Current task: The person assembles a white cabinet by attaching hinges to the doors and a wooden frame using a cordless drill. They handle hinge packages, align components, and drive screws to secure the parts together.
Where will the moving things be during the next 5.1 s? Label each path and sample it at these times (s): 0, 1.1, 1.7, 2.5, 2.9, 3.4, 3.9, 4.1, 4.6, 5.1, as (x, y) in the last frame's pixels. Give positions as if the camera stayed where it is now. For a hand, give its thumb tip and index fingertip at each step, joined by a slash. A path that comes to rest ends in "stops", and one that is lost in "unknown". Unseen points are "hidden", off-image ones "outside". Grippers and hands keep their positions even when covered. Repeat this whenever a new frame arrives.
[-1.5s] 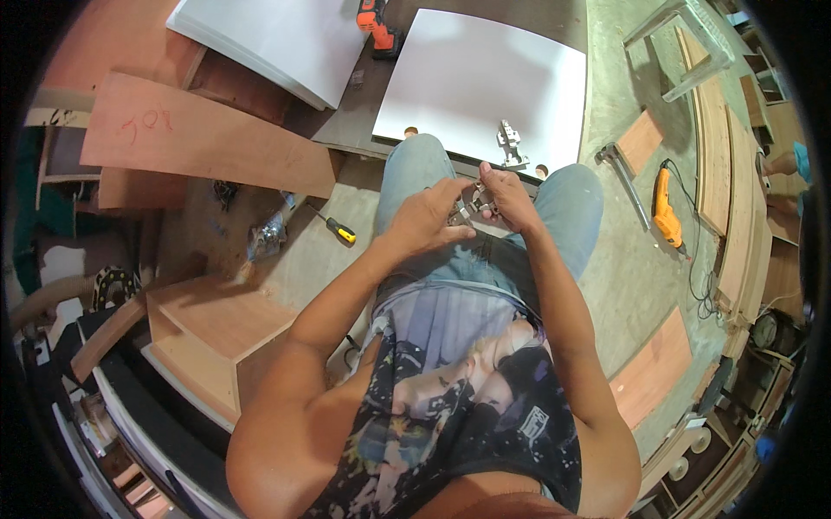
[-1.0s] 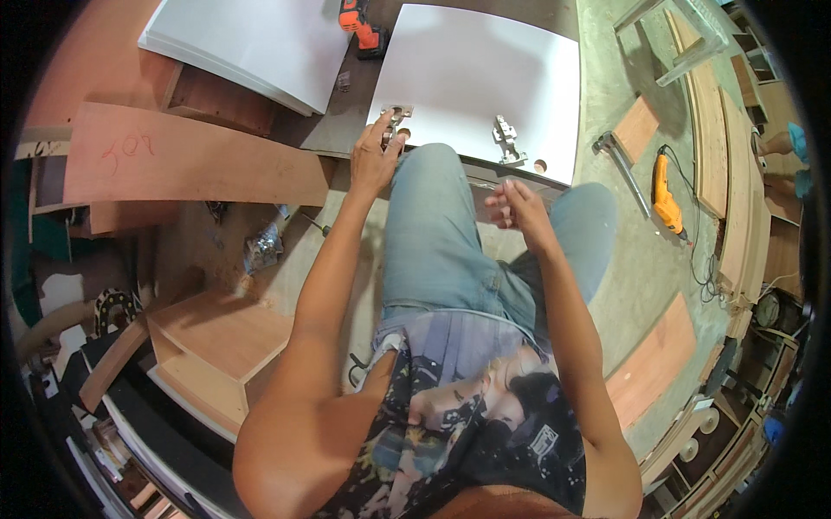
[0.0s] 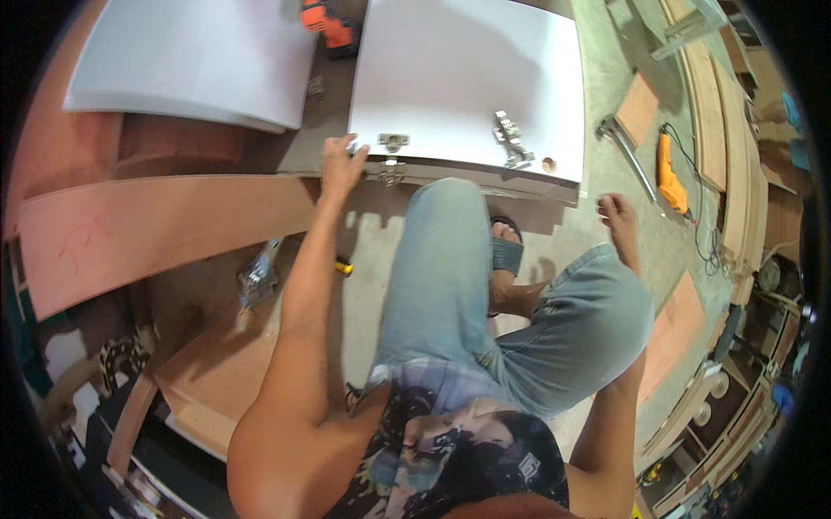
metal cabinet hinge: (512, 139) (512, 139) (509, 139) (544, 155) (543, 156) (539, 166) stops
plywood plank with red writing: (169, 223) (169, 223) (169, 223) (169, 223) (169, 223) (169, 223) (169, 223) (150, 225) (124, 270) (292, 27)
left hand: (365, 148)/(354, 135) (351, 146)/(342, 126) (499, 124)/(515, 125) (550, 172)/(544, 162) (548, 174)/(542, 163) (529, 147)/(530, 141) (258, 219)/(246, 236) (192, 257)/(179, 260) (137, 312)/(135, 289) (265, 97)/(276, 2)
right hand: (605, 199)/(602, 197) (568, 176)/(575, 155) (567, 178)/(580, 159) (559, 159)/(559, 144) (556, 157)/(557, 146) (554, 160)/(550, 142) (587, 184)/(594, 172) (586, 173)/(585, 166) (585, 153)/(581, 143) (633, 141)/(612, 120)

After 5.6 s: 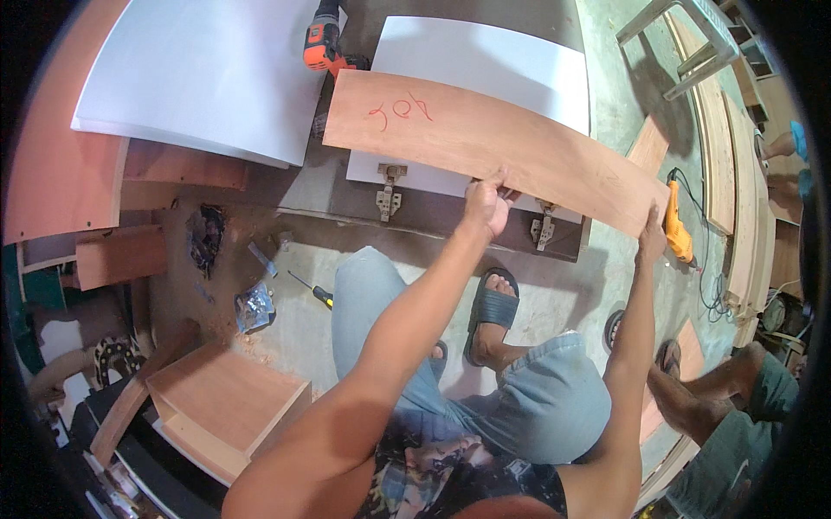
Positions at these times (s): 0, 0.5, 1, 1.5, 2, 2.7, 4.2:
plywood plank with red writing: (500, 140) (492, 137) (491, 142) (488, 149) (487, 146) (504, 163) (476, 153)
left hand: (501, 164)/(503, 159) (480, 152)/(480, 157) (452, 171)/(469, 115) unknown
right hand: (651, 207)/(651, 216) (625, 167)/(631, 189) (519, 196)/(528, 138) (483, 206)/(479, 162) (506, 173)/(509, 122) (516, 149)/(516, 134) (455, 119)/(465, 109)

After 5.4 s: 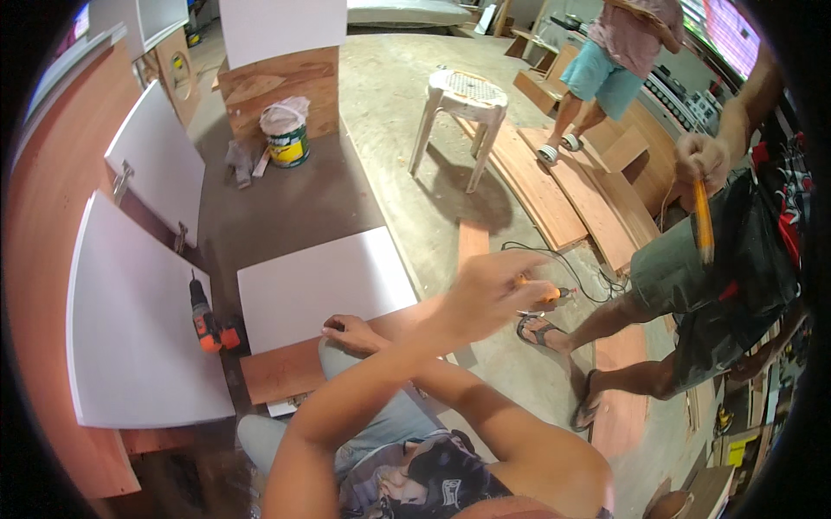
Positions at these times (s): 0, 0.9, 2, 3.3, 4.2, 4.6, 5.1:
orange and black cordless drill: (208, 324) (208, 324) (208, 324) (189, 321) (253, 437) (249, 429) (251, 429)
left hand: (528, 286)/(527, 263) (327, 395)/(317, 368) (241, 391)/(238, 394) (214, 327)/(208, 327) (260, 457)/(246, 426) (255, 447)/(245, 419) (260, 448)/(249, 420)
right hand: (324, 334)/(327, 328) (377, 325)/(359, 316) (267, 364)/(266, 360) (277, 371)/(276, 373) (290, 419)/(285, 417) (290, 409)/(286, 409) (291, 407)/(288, 409)

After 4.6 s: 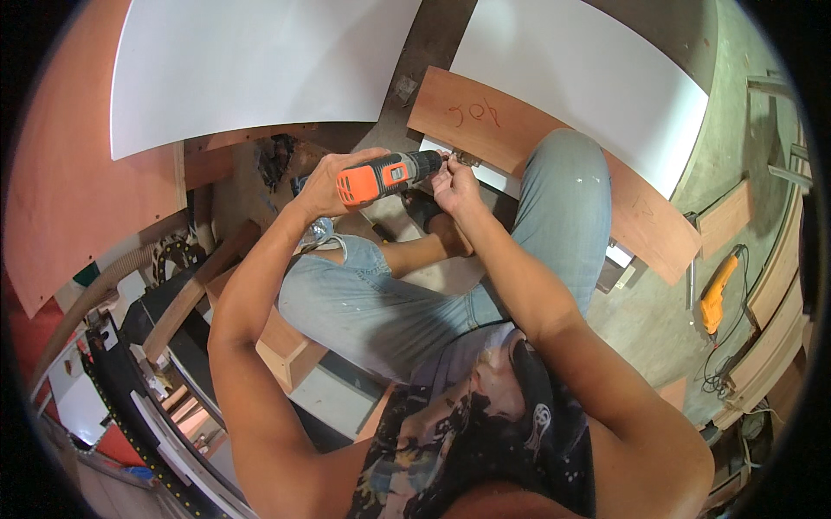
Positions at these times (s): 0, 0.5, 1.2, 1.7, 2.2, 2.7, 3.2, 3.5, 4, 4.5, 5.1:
orange and black cordless drill: (383, 178) (382, 177) (399, 178) (402, 173) (404, 169) (407, 169) (409, 171) (411, 171) (414, 171) (394, 157) (300, 173)
left hand: (374, 195)/(388, 155) (380, 197)/(392, 156) (393, 195)/(408, 153) (393, 191)/(407, 149) (392, 187)/(410, 147) (402, 189)/(415, 150) (400, 194)/(415, 149) (401, 197)/(418, 152) (401, 198)/(419, 154) (386, 188)/(404, 147) (307, 203)/(318, 154)
right hand: (452, 156)/(447, 154) (455, 154)/(449, 153) (453, 156)/(449, 151) (451, 155)/(449, 150) (452, 158)/(449, 155) (522, 99)/(520, 87) (530, 109)/(516, 95) (529, 108)/(518, 94) (525, 104)/(521, 97) (518, 99)/(516, 93) (408, 106)/(410, 105)

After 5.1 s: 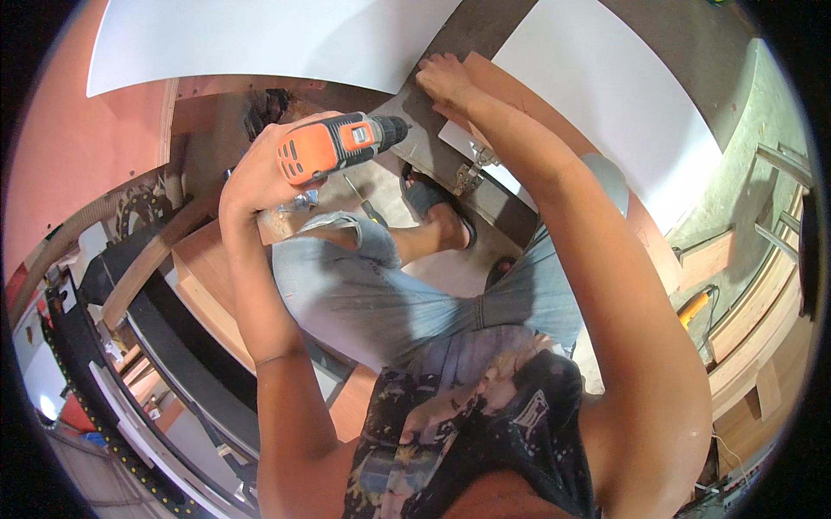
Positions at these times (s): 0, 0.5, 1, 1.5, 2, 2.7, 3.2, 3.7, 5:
orange and black cordless drill: (335, 145) (343, 142) (423, 161) (427, 163) (435, 177) (449, 169) (452, 167) (450, 169) (458, 176)
small metal screw: hidden (431, 127) (472, 165) (473, 158) (474, 160) hidden hidden hidden hidden
left hand: (320, 178)/(342, 121) (325, 178)/(341, 140) (390, 183)/(430, 146) (398, 182)/(439, 144) (411, 191)/(449, 149) (436, 186)/(460, 147) (439, 183)/(462, 145) (436, 183)/(460, 145) (438, 191)/(469, 149)
right hand: (430, 85)/(430, 84) (434, 125)/(435, 121) (473, 155)/(466, 151) (482, 156)/(474, 148) (483, 158)/(475, 150) (483, 157)/(479, 152) (483, 156)/(477, 153) (481, 157)/(475, 153) (568, 110)/(570, 93)

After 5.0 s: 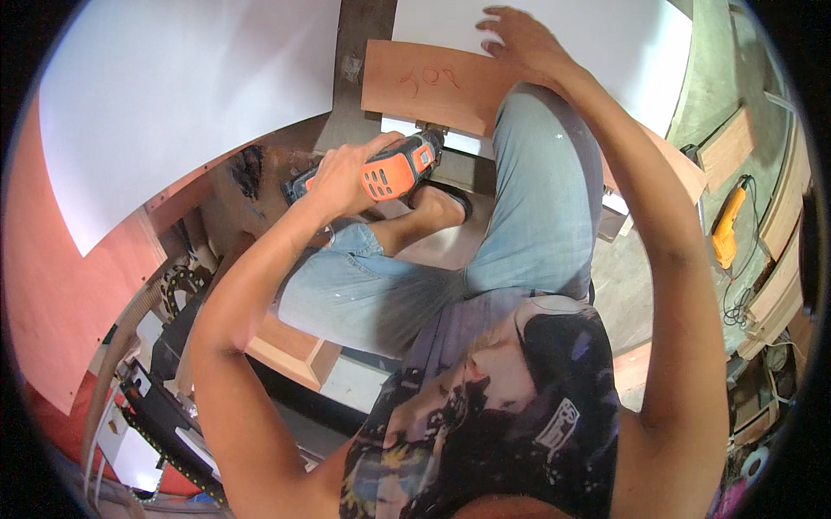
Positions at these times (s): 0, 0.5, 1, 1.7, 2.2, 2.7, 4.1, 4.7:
orange and black cordless drill: (400, 166) (406, 175) (411, 173) (280, 210) (273, 315) (320, 265) (553, 286) (541, 293)
left hand: (388, 188)/(399, 136) (399, 191)/(406, 142) (397, 194)/(406, 141) (294, 237)/(276, 179) (296, 315)/(266, 300) (341, 276)/(326, 256) (547, 301)/(559, 284) (532, 317)/(542, 298)
right hand: (486, 48)/(483, 29) (498, 68)/(485, 57) (500, 72)/(484, 59) (515, 73)/(485, 40) (520, 69)/(497, 38) (373, 29)/(372, 25) (669, 242)/(668, 223) (675, 247)/(668, 235)

